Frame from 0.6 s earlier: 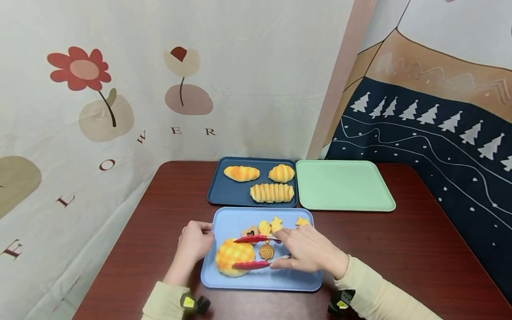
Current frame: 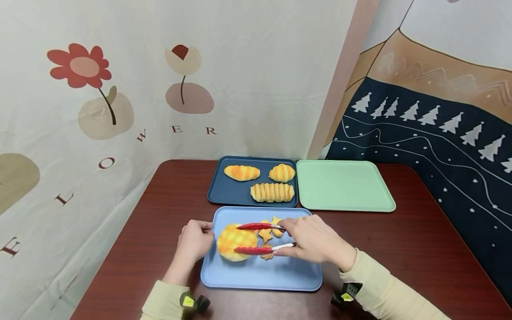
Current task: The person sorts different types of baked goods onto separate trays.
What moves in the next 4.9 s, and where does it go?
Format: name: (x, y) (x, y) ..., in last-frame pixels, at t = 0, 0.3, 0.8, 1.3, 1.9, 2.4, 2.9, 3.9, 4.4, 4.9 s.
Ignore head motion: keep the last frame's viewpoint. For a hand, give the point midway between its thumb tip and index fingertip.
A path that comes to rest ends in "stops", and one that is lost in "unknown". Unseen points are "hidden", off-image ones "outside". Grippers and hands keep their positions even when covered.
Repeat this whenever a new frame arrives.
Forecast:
red-tipped metal tongs: (266, 238) (267, 228) (259, 210) (253, 196) (251, 188) (250, 187) (249, 188) (274, 180) (298, 198) (305, 221)
round crosshatched yellow bun: (237, 243) (237, 231) (231, 213) (228, 198) (229, 192) stops
right hand: (270, 242) (270, 232) (262, 213) (256, 198) (252, 193) (253, 195) (251, 194) (277, 184) (302, 206) (309, 226)

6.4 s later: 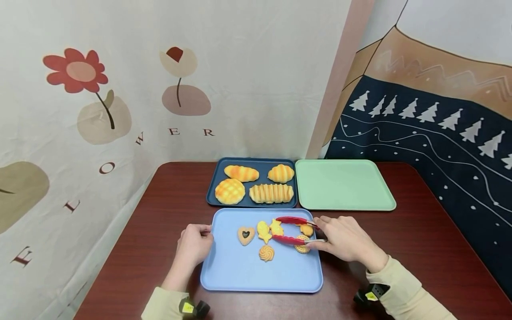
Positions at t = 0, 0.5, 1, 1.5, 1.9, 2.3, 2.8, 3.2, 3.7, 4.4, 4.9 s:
red-tipped metal tongs: (302, 231) (306, 226) (322, 212) (336, 202) (338, 200) (337, 200) (338, 199) (329, 206) (323, 228) (328, 244) (327, 244)
fish-shaped cookie: (277, 228) (281, 222) (296, 206) (312, 195) (315, 195) stops
right hand: (304, 235) (309, 230) (324, 217) (339, 208) (340, 206) (339, 205) (340, 203) (332, 210) (328, 232) (332, 247) (330, 248)

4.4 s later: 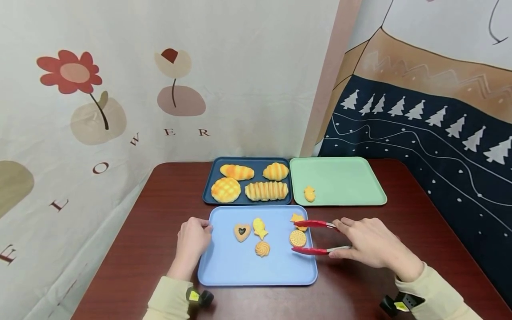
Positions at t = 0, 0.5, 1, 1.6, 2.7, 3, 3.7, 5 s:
red-tipped metal tongs: (322, 238) (321, 238) (320, 236) (318, 239) (321, 228) (326, 221) (337, 205) (345, 195)
round dotted cracker: (298, 238) (298, 238) (297, 235) (296, 238) (298, 229) (302, 220) (314, 203) (325, 192)
right hand: (326, 241) (324, 242) (324, 240) (321, 243) (325, 234) (328, 226) (341, 208) (347, 200)

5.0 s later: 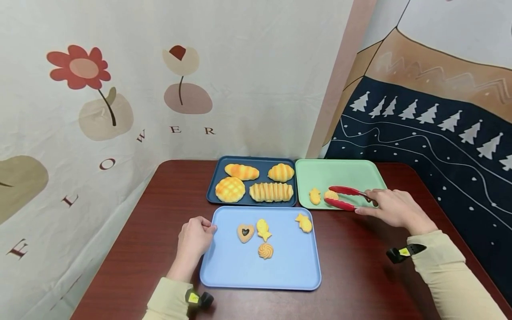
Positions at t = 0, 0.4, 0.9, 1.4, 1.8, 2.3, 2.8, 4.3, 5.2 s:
red-tipped metal tongs: (352, 199) (351, 198) (339, 210) (328, 223) (327, 223) (327, 224) (327, 222) (356, 204) (368, 200)
fish-shaped cookie: (304, 223) (304, 223) (304, 223) (304, 223) (304, 223) (302, 225) (302, 220) (329, 198) (345, 195)
right hand: (354, 204) (354, 203) (342, 214) (330, 229) (331, 231) (330, 231) (331, 229) (358, 210) (371, 206)

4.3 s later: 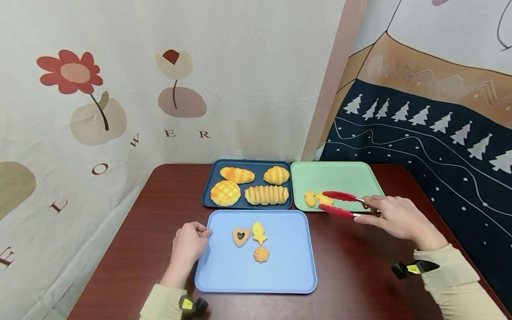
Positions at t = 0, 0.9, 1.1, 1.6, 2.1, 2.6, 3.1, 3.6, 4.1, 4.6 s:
red-tipped metal tongs: (350, 205) (363, 201) (364, 201) (367, 202) (360, 204) (337, 212) (320, 229) (309, 239) (297, 249) (290, 253)
fish-shaped cookie: (324, 200) (340, 197) stops
right hand: (352, 211) (366, 207) (368, 206) (370, 205) (362, 210) (341, 217) (322, 232) (311, 243) (299, 252) (291, 256)

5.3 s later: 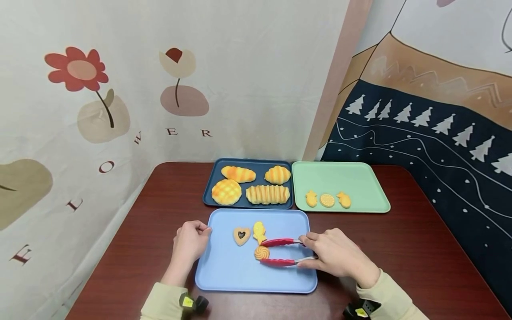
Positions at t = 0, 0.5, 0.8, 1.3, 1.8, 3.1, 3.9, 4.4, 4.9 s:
red-tipped metal tongs: (290, 252) (294, 246) (300, 236) (309, 224) (319, 215) (333, 191) (333, 187) (333, 186) (338, 185)
round swirl cookie: (262, 253) (264, 245) (269, 234) (281, 218) (291, 209) (309, 186) stops
right hand: (293, 257) (298, 251) (302, 241) (313, 228) (322, 219) (336, 195) (333, 191) (334, 191) (339, 190)

